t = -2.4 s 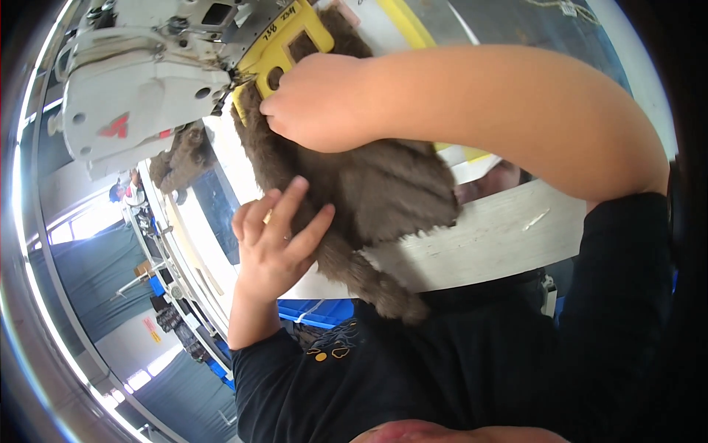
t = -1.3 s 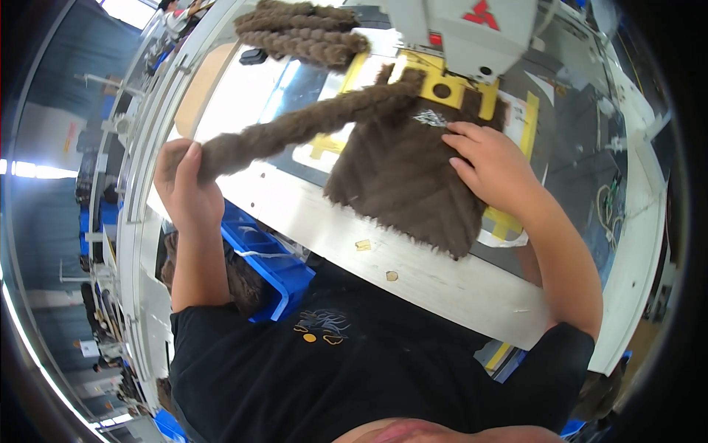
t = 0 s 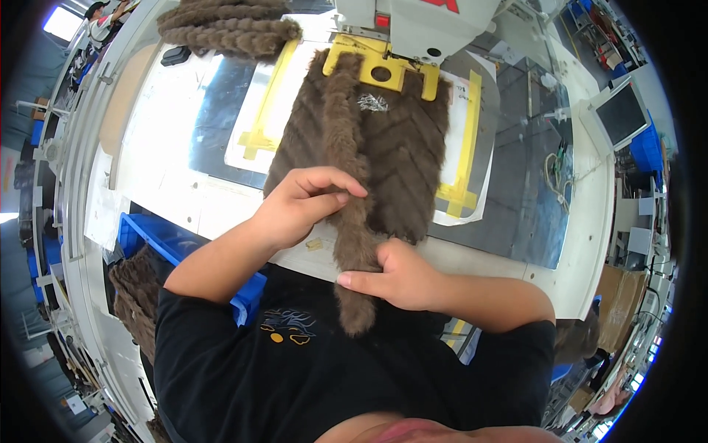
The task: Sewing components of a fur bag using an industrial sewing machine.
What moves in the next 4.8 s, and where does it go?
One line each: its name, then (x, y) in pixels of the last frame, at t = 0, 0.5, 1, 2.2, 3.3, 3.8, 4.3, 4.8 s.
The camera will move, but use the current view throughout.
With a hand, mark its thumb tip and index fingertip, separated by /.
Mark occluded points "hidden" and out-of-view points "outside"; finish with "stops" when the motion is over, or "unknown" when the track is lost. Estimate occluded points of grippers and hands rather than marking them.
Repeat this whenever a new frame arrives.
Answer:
brown fur handle strip: (347, 183) (340, 196) (332, 132) (380, 88) (343, 97) (329, 98) (332, 101) (335, 100)
left hand: (351, 213)/(342, 184) (360, 229)/(338, 198) (399, 233)/(395, 198) (404, 184)/(381, 158) (399, 154)/(370, 149) (405, 147)/(389, 137) (405, 163)/(392, 143) (400, 168)/(411, 151)
right hand: (341, 277)/(349, 279) (362, 298)/(390, 301) (421, 224)/(429, 217) (451, 25)/(425, 16) (461, 52)/(451, 63) (418, 139)/(417, 99) (423, 163)/(418, 110) (424, 167)/(423, 127)

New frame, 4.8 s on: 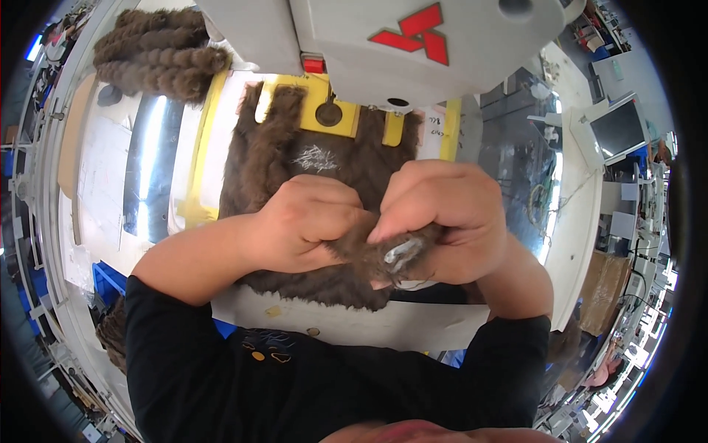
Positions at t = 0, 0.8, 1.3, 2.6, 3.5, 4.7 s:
brown fur handle strip: (263, 183) (260, 187) (261, 183) (330, 228) (336, 235) (362, 237)
left hand: (354, 248)/(366, 230) (378, 247)/(349, 224) (365, 206)/(388, 176) (349, 155)/(364, 141) (358, 158)/(366, 144) (362, 163)/(376, 140)
right hand: (377, 280)/(376, 236) (378, 232)/(375, 196) (390, 133)/(396, 142) (386, 117)/(401, 93) (399, 111)/(409, 85) (413, 107)/(417, 80)

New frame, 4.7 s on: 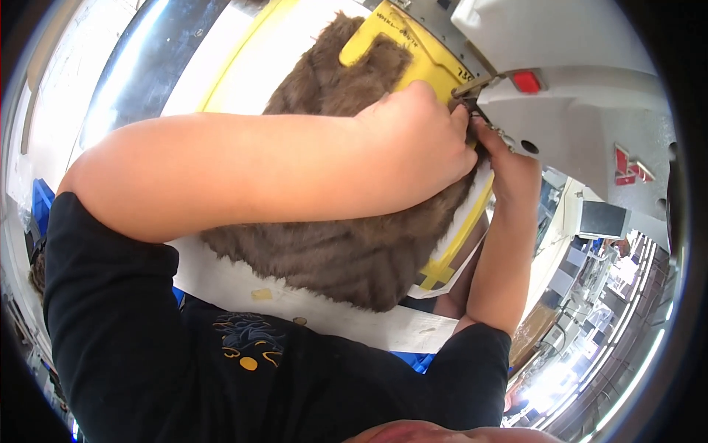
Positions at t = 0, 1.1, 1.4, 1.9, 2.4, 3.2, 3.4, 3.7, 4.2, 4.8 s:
brown fur handle strip: (376, 229) (366, 218) (349, 210) (354, 218) (362, 219) (363, 221) (377, 231) (357, 84) (372, 69) (406, 206)
left hand: (416, 157)/(438, 141) (409, 142)/(437, 130) (403, 137)/(434, 128) (401, 142)/(424, 132) (404, 143)/(427, 136) (408, 152)/(435, 140) (397, 169)/(435, 156) (396, 182)/(432, 160) (395, 174)/(438, 149) (389, 147)/(428, 128)
right hand: (473, 122)/(487, 100) (462, 161)/(450, 143) (464, 155)/(449, 135) (464, 155)/(447, 136) (466, 155)/(451, 141) (477, 155)/(459, 134) (479, 155)/(461, 130) (485, 153)/(466, 129) (489, 147)/(472, 122) (483, 130)/(484, 112)

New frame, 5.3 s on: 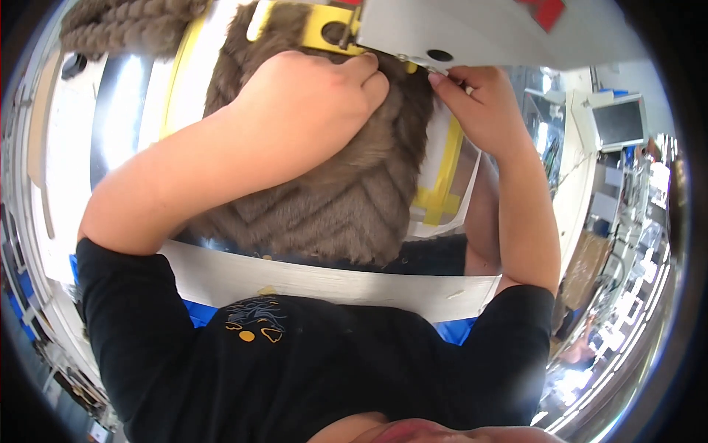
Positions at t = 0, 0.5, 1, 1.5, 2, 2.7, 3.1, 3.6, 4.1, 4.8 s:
brown fur handle strip: (326, 177) (321, 152) (314, 147) (316, 180) (337, 186) (331, 178) (325, 194) (347, 247) (352, 330) (360, 330)
brown fur bag panel with black backing: (321, 172) (321, 172) (321, 172) (321, 172) (321, 172) (321, 172) (321, 172) (363, 182) (350, 252) (375, 293)
left hand: (342, 104)/(363, 83) (331, 82)/(364, 67) (313, 77)/(355, 62) (311, 101)/(349, 87) (312, 116)/(355, 100) (293, 114)/(344, 96) (322, 155)/(345, 130) (344, 262)/(344, 217) (331, 329)/(343, 297) (297, 252)/(308, 201)
right hand: (438, 85)/(430, 73) (410, 108)/(387, 89) (402, 108)/(383, 98) (399, 127)/(388, 122) (411, 133)/(404, 131) (407, 140)/(403, 137) (455, 127)/(448, 118) (468, 79)/(462, 83) (459, 146)/(463, 143) (460, 272)/(475, 258)

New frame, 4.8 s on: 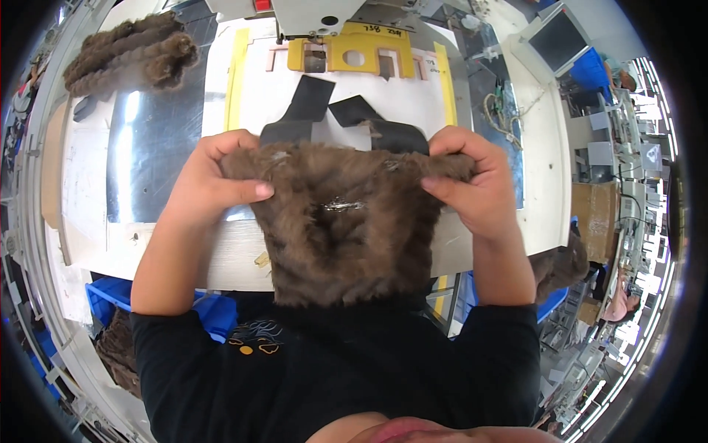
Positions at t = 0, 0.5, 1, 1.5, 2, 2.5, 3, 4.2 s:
brown fur handle strip: (341, 264) (330, 268) (302, 258) (404, 233) (486, 209) (539, 282) hidden hidden
brown fur bag panel with black backing: (345, 221) (332, 226) (316, 225) (352, 237) (548, 226) (535, 277) (571, 269) hidden
left hand: (270, 196)/(274, 158) (274, 208)/(282, 171) (251, 194)/(260, 178) (259, 257)/(260, 261) (243, 168)/(242, 140) (264, 167)/(267, 151) (297, 188)/(295, 170) (394, 190)/(404, 172)
right hand: (420, 184)/(426, 163) (406, 187)/(399, 159) (412, 218)/(397, 210) (424, 223)/(429, 212) (590, 240)/(612, 224) (570, 284)/(571, 287) (536, 143)/(536, 150) (365, 47)/(366, 43)

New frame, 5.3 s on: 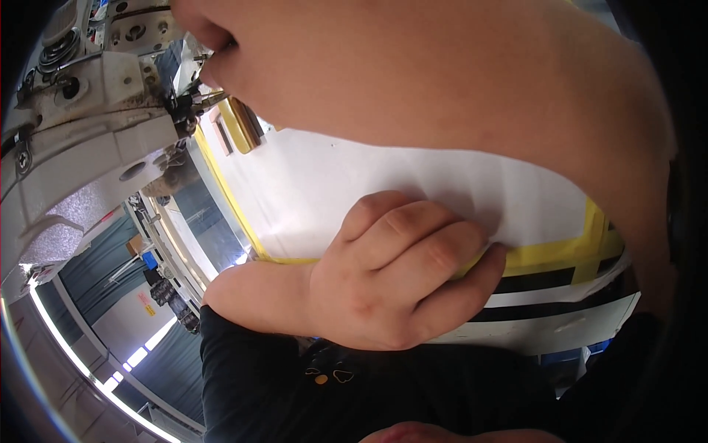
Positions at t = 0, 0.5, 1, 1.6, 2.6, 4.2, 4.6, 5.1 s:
small metal thread snips: (206, 64) hidden hidden hidden hidden hidden hidden outside
left hand: (476, 281)/(490, 251) (474, 280)/(489, 252) (464, 268)/(492, 249) (477, 276)/(480, 253) (460, 269)/(489, 253) (467, 270)/(495, 249) (469, 270)/(499, 250) (479, 279)/(514, 258)
right hand: (321, 32)/(321, 6) (323, 33)/(318, 8) (339, 28)/(328, 1) (343, 26)/outside (342, 10)/outside (376, 4)/outside (391, 8)/outside unknown

